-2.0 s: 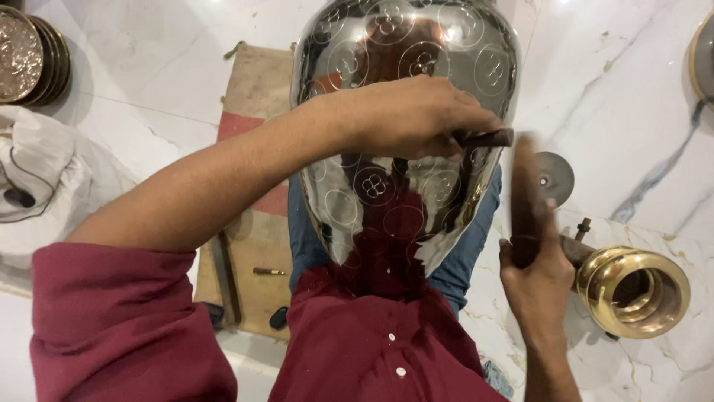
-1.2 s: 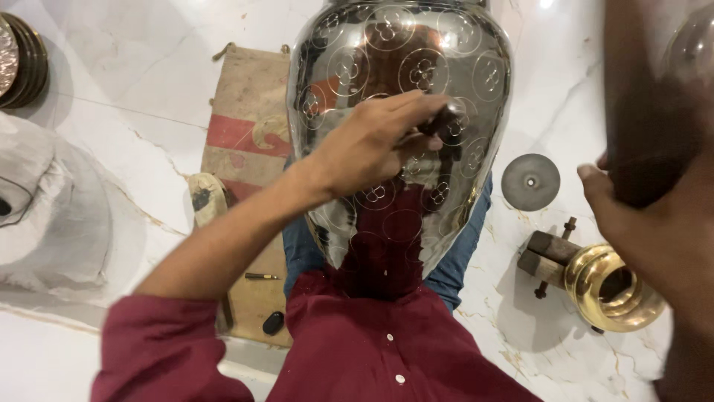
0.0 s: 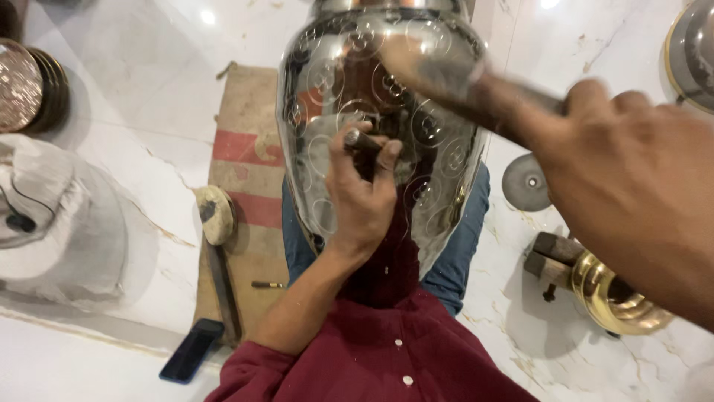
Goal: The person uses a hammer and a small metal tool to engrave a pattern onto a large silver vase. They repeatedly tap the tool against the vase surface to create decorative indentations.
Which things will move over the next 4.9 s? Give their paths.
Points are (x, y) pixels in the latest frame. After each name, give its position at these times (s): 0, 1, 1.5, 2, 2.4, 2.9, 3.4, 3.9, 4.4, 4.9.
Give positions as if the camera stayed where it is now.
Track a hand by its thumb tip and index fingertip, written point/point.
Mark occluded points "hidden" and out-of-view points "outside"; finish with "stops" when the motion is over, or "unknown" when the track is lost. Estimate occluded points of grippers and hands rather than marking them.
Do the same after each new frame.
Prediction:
long wooden mallet stick: (552, 121) (588, 89) (594, 194) (511, 243) (511, 236) (483, 252) (526, 230) (480, 263) (516, 252) (489, 249)
small metal engraving punch: (363, 154) (398, 126) (450, 143) (462, 172) (320, 115) (430, 197) (391, 195) (357, 225) (432, 201) (447, 203)
left hand: (392, 150)/(364, 130) (415, 138)/(410, 108) (438, 161)/(468, 131) (452, 167)/(486, 165) (356, 124)/(351, 95) (420, 214)/(453, 188) (405, 203)/(410, 184) (375, 208)/(365, 194) (421, 205)/(448, 192) (424, 215)/(466, 201)
right hand: (562, 151)/(505, 95) (581, 124)/(533, 49) (547, 209)/(594, 162) (491, 252)/(519, 249) (482, 255)/(526, 220) (480, 276)/(504, 233) (534, 260)/(510, 194) (471, 248)/(373, 217) (513, 267)/(531, 222) (485, 273)/(508, 239)

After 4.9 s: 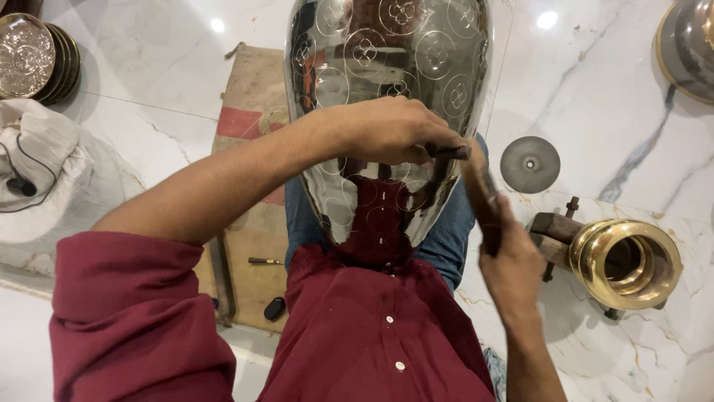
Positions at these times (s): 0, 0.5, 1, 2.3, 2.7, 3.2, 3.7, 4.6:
long wooden mallet stick: (488, 212) (513, 201) (533, 148) (527, 131) (545, 124) (514, 187) (502, 187) (542, 170)
small metal engraving punch: (446, 151) (440, 145) (391, 126) (360, 157) (389, 136) (436, 144) (422, 137) (397, 137)
left hand: (424, 164)/(465, 148) (429, 158)/(462, 137) (403, 141)/(403, 115) (384, 143)/(371, 135) (406, 140)/(403, 113) (425, 158)/(451, 133) (415, 157)/(440, 123) (407, 153)/(415, 123)
right hand: (483, 237)/(506, 199) (498, 225)/(520, 205) (530, 165)/(510, 82) (480, 124)/(393, 85) (538, 151)/(498, 90) (512, 206)/(541, 183) (499, 213)/(522, 156) (531, 195)/(514, 120)

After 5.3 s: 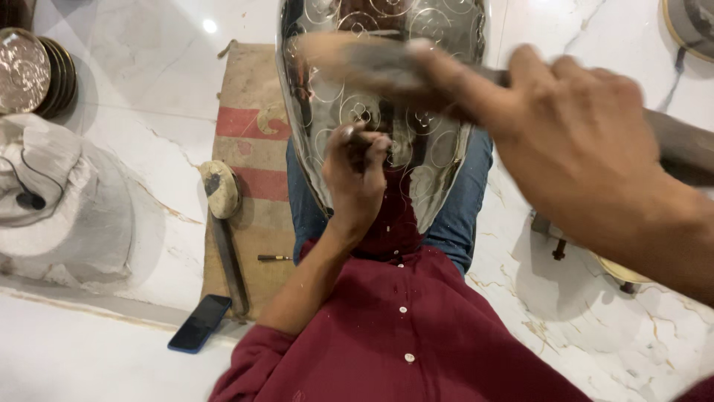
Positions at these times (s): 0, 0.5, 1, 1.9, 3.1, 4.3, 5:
long wooden mallet stick: (502, 103) (482, 98) (547, 133) (520, 219) (541, 132) (545, 109) (486, 93)
small metal engraving punch: (356, 147) (364, 145) (411, 127) (443, 134) (388, 117) (361, 149) (374, 142)
left hand: (383, 141)/(360, 125) (388, 137)/(373, 128) (417, 143)/(424, 113) (438, 158)/(470, 135) (402, 134)/(403, 103) (384, 140)/(364, 129) (397, 132)/(384, 121)
right hand: (497, 106)/(420, 58) (508, 111)/(421, 66) (538, 155)/(526, 89) (491, 228)/(545, 197) (563, 172)/(516, 109) (533, 136)/(474, 78) (491, 126)/(426, 56)

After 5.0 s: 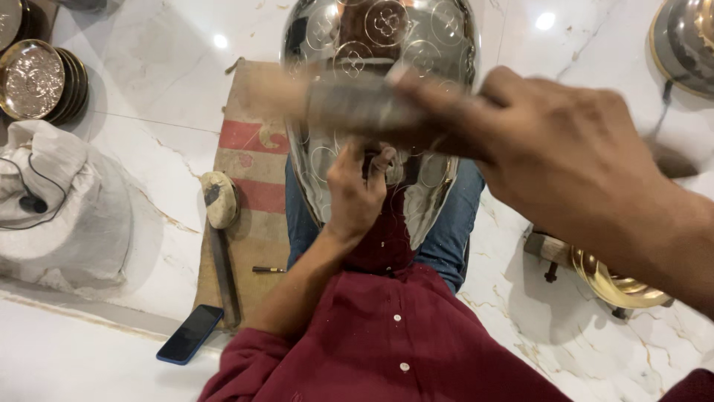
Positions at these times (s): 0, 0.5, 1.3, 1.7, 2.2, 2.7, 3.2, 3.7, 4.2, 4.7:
large engraved silver vase: (379, 94) (379, 94) (379, 94) (379, 94) (381, 108) (385, 111) (378, 101) stops
long wooden mallet stick: (469, 121) (540, 142) (522, 259) (491, 208) (478, 196) (482, 196) (474, 176) (523, 195) (517, 212) (576, 211)
small metal engraving punch: (367, 161) (408, 141) (441, 190) (205, 71) hidden hidden hidden (259, 203) (394, 125) (427, 151)
left hand: (389, 153)/(378, 141) (414, 158)/(420, 126) (425, 199)/(450, 191) (226, 53)/(216, 43) (309, 88)/(324, 84) (311, 92)/(327, 95) (285, 94)/(298, 112) (262, 184)/(257, 182) (402, 155)/(402, 123) (408, 167)/(442, 138)
right hand: (474, 151)/(413, 85) (541, 161)/(526, 121) (485, 242)/(502, 246) (469, 223)/(507, 191) (460, 184)/(481, 167) (466, 183)/(481, 167) (461, 157)/(471, 131) (472, 201)/(512, 170) (483, 229)/(536, 202) (522, 219)/(552, 205)

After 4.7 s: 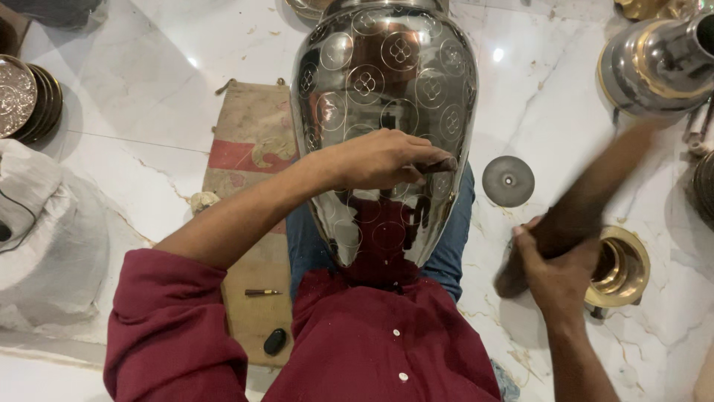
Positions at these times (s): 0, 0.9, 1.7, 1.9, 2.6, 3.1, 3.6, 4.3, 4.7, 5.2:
long wooden mallet stick: (569, 218) (511, 152) (485, 230) (573, 239) (524, 135) (499, 127) (442, 125) (552, 127) (540, 209) (498, 202)
small metal engraving punch: (435, 166) (372, 174) (444, 168) (444, 174) (397, 143) (362, 175) (359, 177) (415, 148) (440, 157) (424, 151)
left hand: (418, 182)/(449, 155) (392, 167)/(385, 162) (425, 183)/(463, 164) (423, 187)/(462, 172) (405, 162)/(406, 131) (384, 165)/(371, 158) (383, 161)/(363, 155) (417, 165)/(425, 137) (426, 175)/(447, 152) (418, 173)/(437, 135)
right hand: (521, 227)/(548, 214) (530, 172)/(456, 121) (486, 256)/(501, 215) (525, 234)/(555, 229) (533, 173)/(527, 94) (496, 142)/(415, 103) (463, 135)/(399, 88) (541, 172)/(551, 103) (520, 217)/(529, 185) (496, 230)/(512, 170)

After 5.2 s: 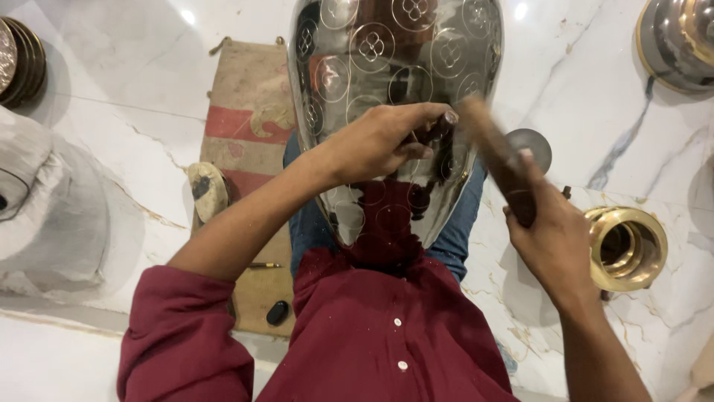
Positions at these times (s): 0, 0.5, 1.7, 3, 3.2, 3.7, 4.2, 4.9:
long wooden mallet stick: (513, 184) (598, 166) (530, 110) (530, 194) (515, 213) (520, 224) (522, 197) (538, 113)
small metal engraving punch: (435, 127) (440, 143) (369, 147) (450, 152) (454, 166) (454, 127) (445, 150) (370, 134)
left hand: (427, 151)/(451, 109) (428, 162)/(460, 130) (394, 148)/(375, 127) (431, 169)/(467, 148) (433, 182)/(471, 161) (437, 155)/(466, 117) (428, 166)/(466, 141) (391, 143)/(380, 122)
right hand: (508, 214)/(531, 150) (530, 193)/(585, 147) (538, 131)/(476, 71) (523, 217)/(541, 171) (500, 237)/(536, 209) (487, 237)/(550, 208) (511, 212)/(536, 182) (532, 135)/(469, 61)

